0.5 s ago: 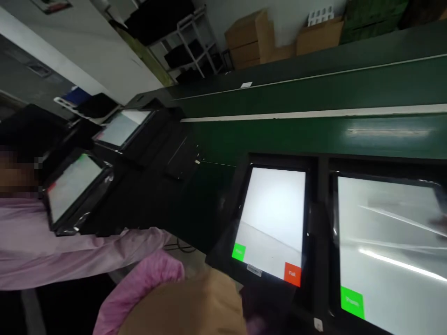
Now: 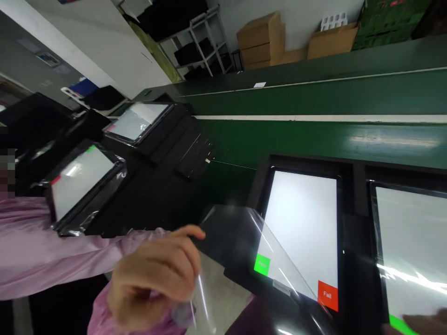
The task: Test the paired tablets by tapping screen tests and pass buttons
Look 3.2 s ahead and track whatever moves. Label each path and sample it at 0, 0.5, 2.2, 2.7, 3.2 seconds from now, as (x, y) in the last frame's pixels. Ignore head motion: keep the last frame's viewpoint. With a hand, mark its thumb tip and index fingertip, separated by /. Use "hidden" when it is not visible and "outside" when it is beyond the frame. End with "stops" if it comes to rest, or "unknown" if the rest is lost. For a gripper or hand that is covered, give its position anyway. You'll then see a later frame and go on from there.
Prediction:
clear protective screen film: (255, 261) (296, 231) (301, 234) stops
left hand: (187, 291)/(198, 310) (271, 172)/(282, 167) (241, 309)/(244, 249) (257, 281)/(267, 244) (313, 220)/(312, 185)

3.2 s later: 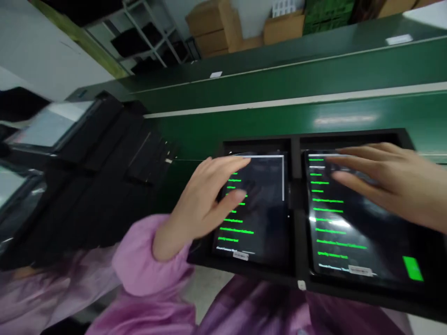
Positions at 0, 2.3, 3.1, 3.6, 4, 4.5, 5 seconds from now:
left hand: (242, 189)/(249, 162) (268, 147)/(275, 140) (203, 260)/(218, 239) (242, 171)/(240, 160) (233, 170)/(238, 163) (241, 174)/(243, 167) (229, 175)/(233, 164)
right hand: (321, 172)/(314, 161) (316, 155)/(319, 154) unknown

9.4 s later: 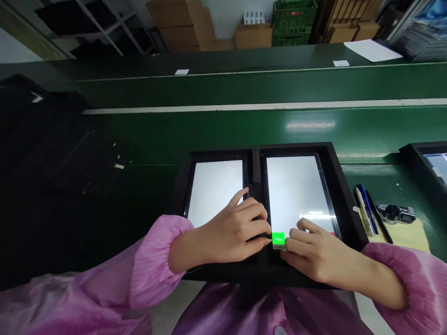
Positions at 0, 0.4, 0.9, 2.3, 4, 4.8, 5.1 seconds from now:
clear protective screen film: (300, 197) (308, 174) (299, 112) (295, 200) (295, 206) stops
clear protective screen film: (215, 194) (215, 194) (215, 194) (215, 194) (155, 233) (204, 144) (205, 146)
left hand: (270, 233)/(267, 232) (293, 162)/(288, 165) (281, 107)/(277, 110) (230, 162)/(227, 166) (94, 242)/(101, 251) (192, 161)/(200, 167) (190, 158)/(202, 164)
right hand: (286, 245)/(289, 256) (366, 186)/(368, 194) (379, 180)/(384, 189) (308, 236)/(295, 238) unknown

